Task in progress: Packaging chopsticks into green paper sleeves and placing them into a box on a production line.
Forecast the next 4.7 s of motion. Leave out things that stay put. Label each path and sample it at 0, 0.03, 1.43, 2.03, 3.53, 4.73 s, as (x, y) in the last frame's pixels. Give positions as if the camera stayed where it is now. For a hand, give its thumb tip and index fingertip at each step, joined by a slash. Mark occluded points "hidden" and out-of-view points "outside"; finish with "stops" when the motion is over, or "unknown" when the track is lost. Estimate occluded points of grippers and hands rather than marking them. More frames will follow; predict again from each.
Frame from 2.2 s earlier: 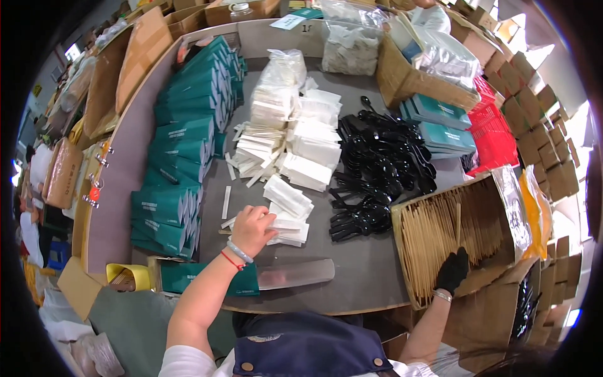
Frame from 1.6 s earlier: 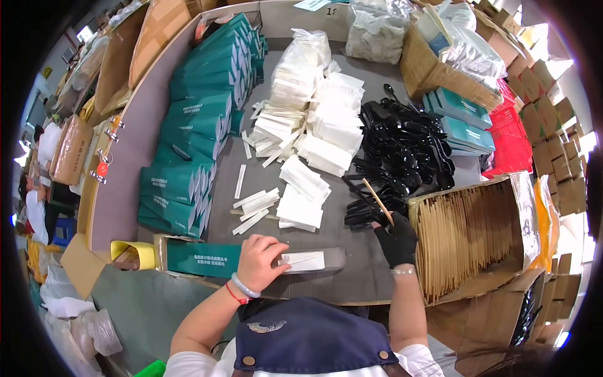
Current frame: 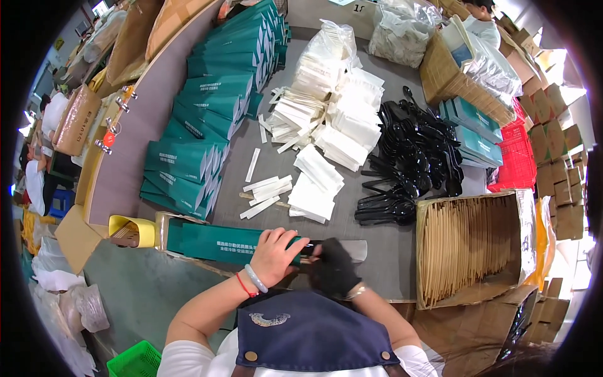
metal guide scoop: (334, 251) (334, 251) (328, 254) (308, 252) (313, 253) (313, 253)
green paper sleeve: (239, 244) (239, 244) (180, 182) stops
white napkin with wrapped toothpick: hidden hidden (312, 198) (312, 198) (314, 246) (293, 254)
wooden chopsticks: hidden hidden hidden hidden (378, 182) (355, 214)
left hand: (293, 267)/(306, 241) (294, 267)/(306, 242) (275, 250)/(250, 217) (275, 252)/(254, 218) (297, 247)/(291, 239) (272, 272)/(278, 266)
right hand: (316, 260)/(323, 254) (309, 262)/(317, 254) (335, 269)/(344, 245) (291, 270)/(298, 240) (392, 199)/(395, 194) (368, 227)/(372, 220)

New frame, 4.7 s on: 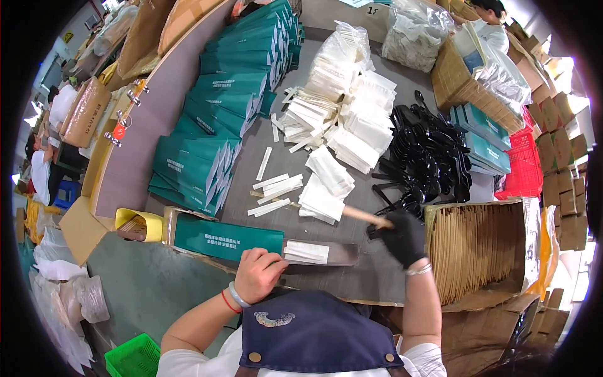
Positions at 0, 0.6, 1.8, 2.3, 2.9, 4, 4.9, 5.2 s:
metal guide scoop: (322, 254) (322, 254) (349, 250) (346, 252) (340, 251) (323, 255) stops
green paper sleeve: (228, 240) (228, 241) (185, 185) (212, 118) (197, 159) stops
pile of green paper sleeves: (193, 168) (193, 168) (192, 165) (218, 98) (209, 131) stops
white napkin with wrapped toothpick: hidden hidden hidden hidden (322, 200) (322, 200) (326, 225) (317, 254)
wooden chopsticks: (366, 217) (320, 256) hidden hidden hidden hidden hidden hidden
black plastic spoon: (377, 231) (317, 248) hidden hidden hidden hidden hidden hidden
left hand: (280, 272)/(286, 265) (280, 271)/(281, 242) (213, 214)/(209, 167) (248, 136)/(238, 93) (252, 192)/(248, 163) (262, 211)/(258, 208) (311, 234)/(305, 226) (301, 262)/(301, 249)
right hand: (378, 231)/(381, 224) (347, 262)/(340, 248) (345, 266)/(362, 245) (340, 270)/(360, 250) (348, 272)/(358, 246) (430, 249)/(439, 243) (408, 225)/(420, 218) (396, 231)/(407, 224)

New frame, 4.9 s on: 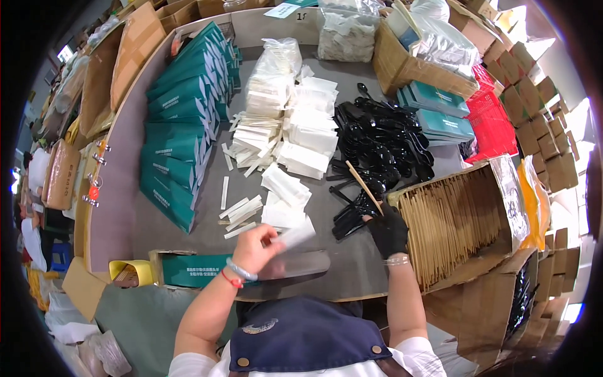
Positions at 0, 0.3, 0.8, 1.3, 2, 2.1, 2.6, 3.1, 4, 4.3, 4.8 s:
metal guide scoop: (294, 265) (294, 265) (294, 265) (294, 265) (304, 263) (312, 256) (303, 264) (288, 264) stops
green paper sleeve: (209, 270) (209, 270) (209, 269) (214, 269) (214, 265) (201, 246) (165, 225) stops
white napkin with wrapped toothpick: (293, 236) (291, 265) (286, 266) (283, 272) hidden hidden hidden hidden hidden hidden hidden
white napkin with wrapped toothpick: hidden hidden hidden hidden hidden hidden (285, 214) (285, 214) (286, 220) (297, 240) (292, 267)
wooden chopsticks: (365, 188) (360, 197) (327, 238) (302, 266) hidden hidden hidden hidden hidden hidden hidden
wooden chopsticks: hidden hidden hidden hidden hidden hidden hidden hidden (457, 215) (347, 220) (295, 261)
black plastic spoon: hidden (352, 229) (297, 261) (280, 262) hidden hidden hidden hidden hidden hidden hidden
left hand: (282, 247)/(275, 241) (279, 275)/(276, 263) (271, 288)/(275, 267) (271, 286)/(269, 257) (264, 273)/(273, 264) (239, 260)/(248, 250) (265, 271)/(237, 243) (244, 234)/(241, 229) (275, 227)/(271, 219) (282, 250)/(276, 242) (277, 287)/(278, 274)
right hand: (376, 217)/(386, 207) (366, 225)/(375, 215) (333, 256)/(330, 244) (305, 276)/(293, 262) (308, 279)/(308, 252) (320, 273)/(325, 246) (318, 281)/(319, 252) (340, 250)/(344, 233) (448, 245)/(454, 240) (373, 230)/(372, 222) (323, 261)/(322, 253)

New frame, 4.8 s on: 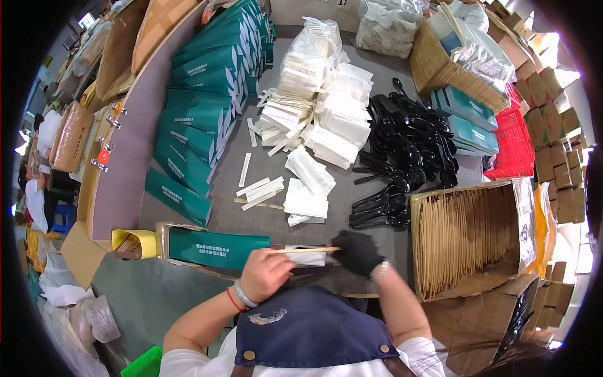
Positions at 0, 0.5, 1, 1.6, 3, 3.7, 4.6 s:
metal guide scoop: (306, 255) (306, 255) (306, 255) (332, 245) (309, 256) stops
green paper sleeve: (220, 251) (218, 249) (232, 249) (184, 188) (176, 192) stops
white napkin with wrapped toothpick: (305, 255) (290, 257) hidden hidden hidden hidden hidden
white napkin with wrapped toothpick: (306, 200) (306, 200) (306, 200) (306, 200) (304, 200) (305, 255) (293, 258)
wooden chopsticks: (307, 250) (325, 257) (306, 257) hidden hidden hidden hidden
wooden chopsticks: hidden hidden hidden hidden hidden (355, 209) (311, 254)
black plastic spoon: (316, 246) (304, 249) (303, 248) hidden hidden hidden hidden
black plastic spoon: hidden hidden hidden hidden hidden (369, 224) (310, 249)
left hand: (286, 274)/(290, 262) (270, 273)/(270, 245) (288, 267)/(294, 240) (235, 228)/(235, 207) (291, 212)/(292, 195) (294, 258)/(293, 247) (271, 274)/(271, 247)
right hand: (336, 253)/(336, 245) (335, 262)/(324, 249) (310, 264)/(315, 255) (337, 265)/(347, 237) (458, 254)/(458, 257) (378, 229)/(381, 221) (349, 258)/(341, 249)

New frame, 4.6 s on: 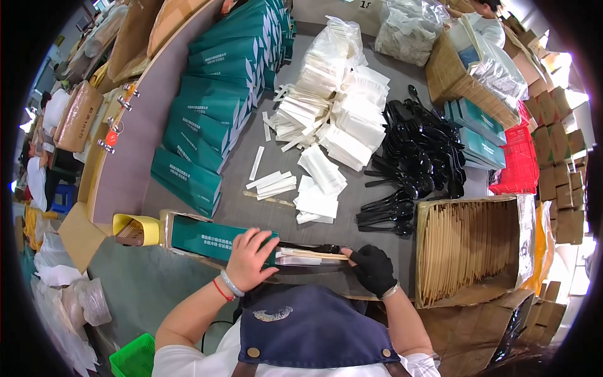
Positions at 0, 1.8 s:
green paper sleeve: (224, 241) (187, 175)
left hand: (275, 270)/(278, 244) (280, 251)/(261, 219)
right hand: (353, 260)/(346, 250) (301, 270)/(308, 242)

